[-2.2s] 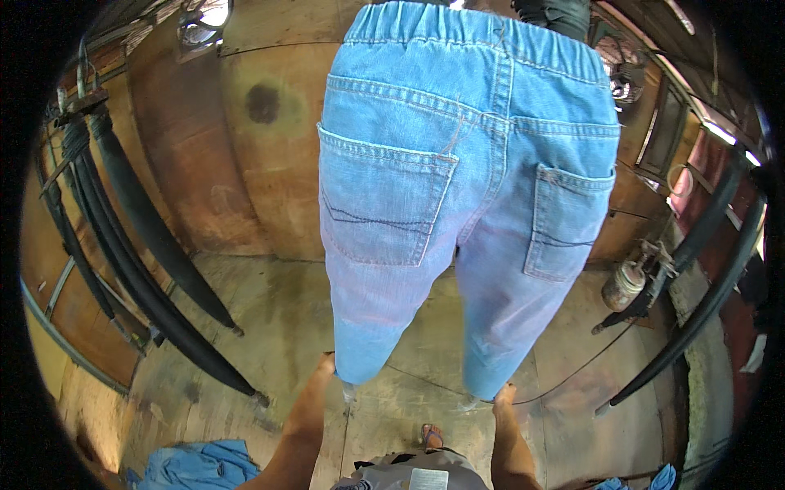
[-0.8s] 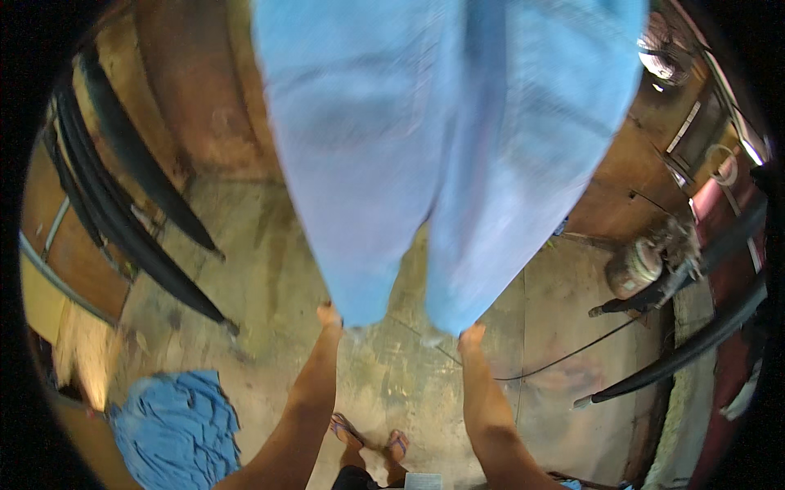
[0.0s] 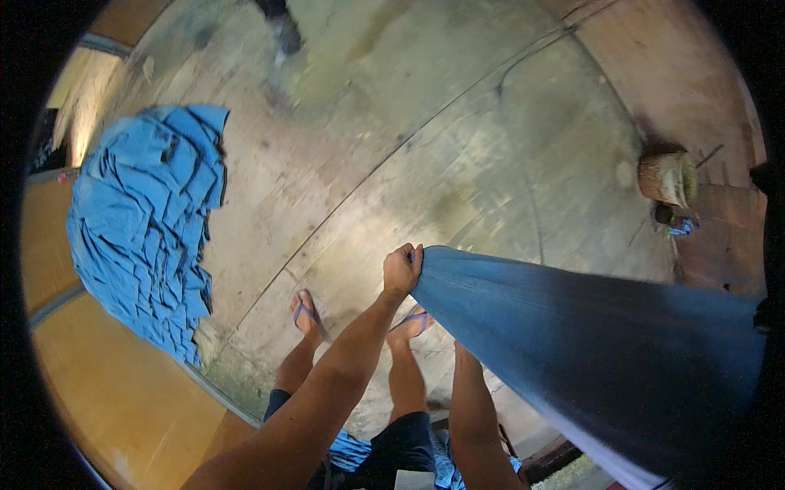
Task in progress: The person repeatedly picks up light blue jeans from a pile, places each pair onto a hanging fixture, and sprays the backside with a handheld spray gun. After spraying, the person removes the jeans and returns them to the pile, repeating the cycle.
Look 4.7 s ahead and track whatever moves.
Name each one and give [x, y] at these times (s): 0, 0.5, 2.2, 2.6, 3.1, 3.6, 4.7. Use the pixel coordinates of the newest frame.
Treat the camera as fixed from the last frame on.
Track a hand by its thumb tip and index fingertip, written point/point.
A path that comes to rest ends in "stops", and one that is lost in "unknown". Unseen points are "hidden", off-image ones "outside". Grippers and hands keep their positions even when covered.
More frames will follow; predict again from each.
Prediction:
light blue jeans with purple tint: [613, 355] [333, 301] hidden hidden hidden hidden hidden
light blue jeans with white pocket lining: hidden hidden hidden hidden [458, 487] outside outside
left hand: [420, 247]/[411, 261] [241, 381]/[237, 378] [191, 285]/[193, 278] [195, 315]/[193, 308] outside/[439, 488] [400, 486]/[395, 478] outside
right hand: [458, 317]/[451, 318] [366, 385]/[367, 387] [471, 472]/[471, 466] [318, 472]/[311, 470] outside/[395, 488] outside outside

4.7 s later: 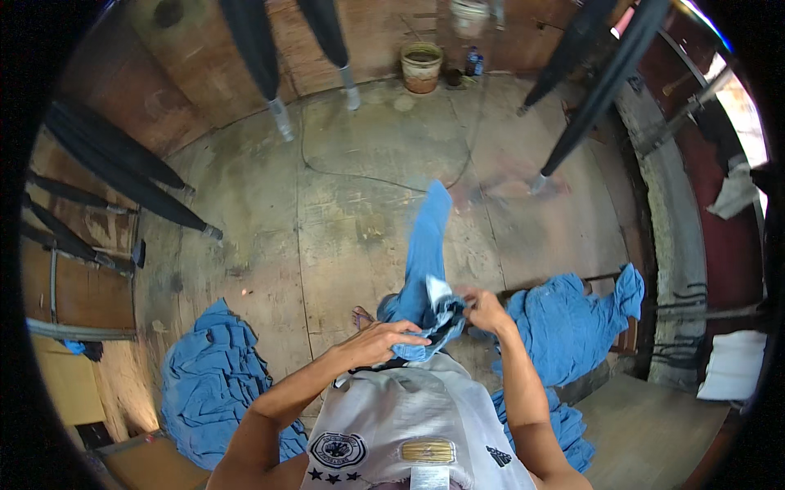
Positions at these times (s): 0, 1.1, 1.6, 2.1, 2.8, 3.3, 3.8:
light blue jeans with white pocket lining: [423, 288] [358, 244] [362, 170] [340, 214] [379, 228] [279, 221] [317, 183]
left hand: [393, 349]/[428, 341] [336, 264]/[329, 266] [338, 194]/[339, 200] [322, 242]/[326, 244] [376, 196]/[377, 198] [245, 224]/[251, 232] [273, 166]/[278, 175]
right hand: [465, 313]/[458, 285] [377, 226]/[383, 222] [383, 132]/[387, 137] [372, 218]/[366, 210] [417, 173]/[419, 176] [300, 177]/[299, 173] [354, 137]/[358, 140]

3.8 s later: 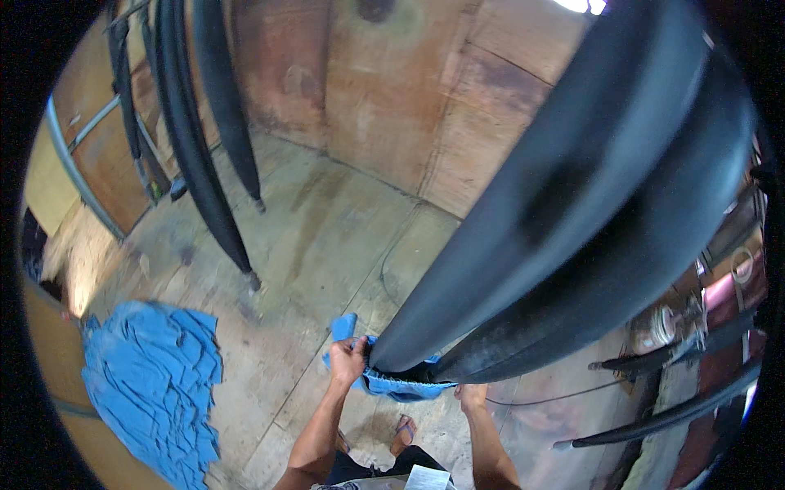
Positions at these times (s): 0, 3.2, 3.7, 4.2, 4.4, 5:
light blue jeans with white pocket lining: [395, 380] [585, 123] [567, 177] [625, 214] [630, 200] [582, 169]
spray gun with canister: [665, 328] [665, 328] [665, 328] [665, 328] [654, 336] [679, 360]
black two-legged inflatable fixture: [577, 220] [531, 142] [514, 175] [522, 175] [507, 158] [496, 148]

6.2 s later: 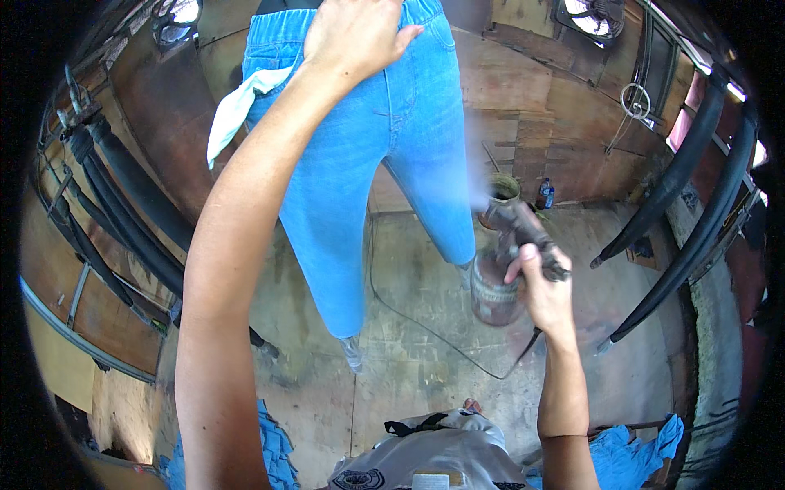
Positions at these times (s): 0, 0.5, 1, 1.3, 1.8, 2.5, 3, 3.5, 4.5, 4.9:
light blue jeans with white pocket lining: [374, 147] [376, 145] [381, 139] [382, 140] [377, 153] [370, 158] [379, 137] [381, 160] [400, 118] [391, 119]
spray gun with canister: [505, 267] [541, 239] [503, 350] [450, 292] [437, 351] [444, 369] [507, 359] [543, 286] [570, 233] [515, 243]
black two-legged inflatable fixture: [374, 153] [376, 151] [382, 145] [385, 145] [382, 156] [374, 161] [375, 142] [373, 166] [395, 125] [389, 127]
left hand: [411, 33]/[383, 13] [399, 32]/[363, 15] [400, 31]/[370, 13] outside outside outside [291, 9]/outside outside outside outside
right hand: [520, 249]/[521, 219] [587, 238]/[558, 215] [486, 312]/[494, 299] [468, 284]/[470, 240] [416, 314]/[426, 301] [426, 337]/[434, 329] [500, 339]/[506, 315] [546, 267]/[549, 232] [586, 216]/[575, 212] [521, 230]/[526, 191]

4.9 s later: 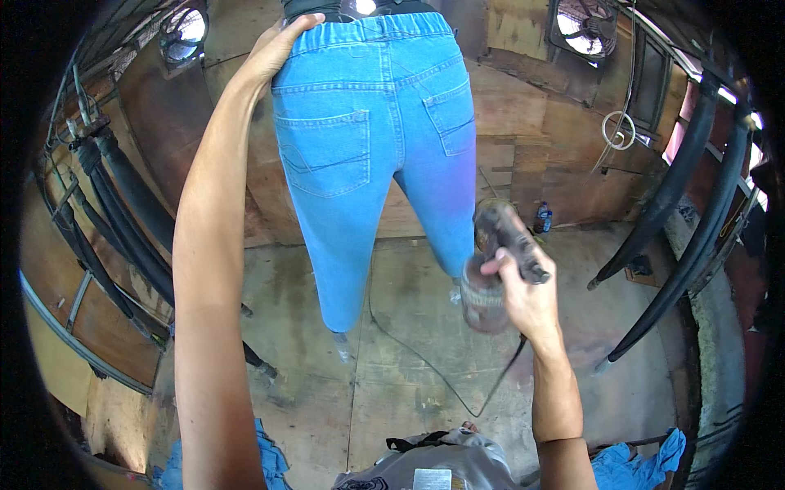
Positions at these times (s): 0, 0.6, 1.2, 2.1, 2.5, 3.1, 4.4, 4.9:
light blue jeans with white pocket lining: [380, 153] [367, 166] [366, 173] [353, 171] [364, 164] [387, 149] stops
spray gun with canister: [494, 272] [463, 326] [447, 341] [445, 271] [426, 343] [505, 370] [579, 242] [571, 227]
black two-legged inflatable fixture: [380, 159] [368, 173] [367, 179] [353, 177] [364, 170] [347, 1] stops
left hand: [318, 18]/[312, 21] [337, 7]/[296, 16] [355, 5]/[259, 17] [332, 10]/[256, 15] [310, 17]/[298, 27] outside [566, 199]/[569, 202] [369, 429]/[370, 434]
right hand: [503, 259]/[508, 220] [461, 291]/[459, 262] [446, 304]/[441, 271] [480, 276]/[468, 235] [431, 322]/[417, 298] [503, 358]/[500, 338] [591, 231]/[584, 220] [561, 307]/[576, 284]

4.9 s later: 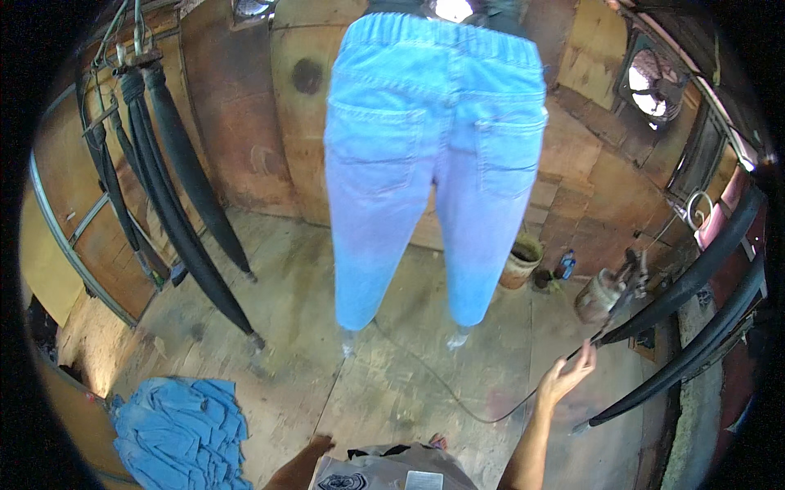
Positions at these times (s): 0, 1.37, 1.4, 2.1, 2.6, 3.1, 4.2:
light blue jeans with white pocket lining: [435, 159] [461, 159] [460, 158] [483, 175] [490, 180] [457, 170] [461, 208]
left hand: [339, 425]/[338, 429] [343, 309]/[345, 325] [344, 308]/[347, 325] [341, 300]/[339, 309] [352, 306]/[352, 311] [351, 308]/[356, 313] [352, 295]/[356, 308]
right hand: [563, 362]/[584, 344] [462, 296]/[458, 304] [461, 296]/[457, 304] [472, 331]/[466, 336] [475, 348]/[469, 352] [475, 329]/[470, 332] [459, 301]/[459, 300]

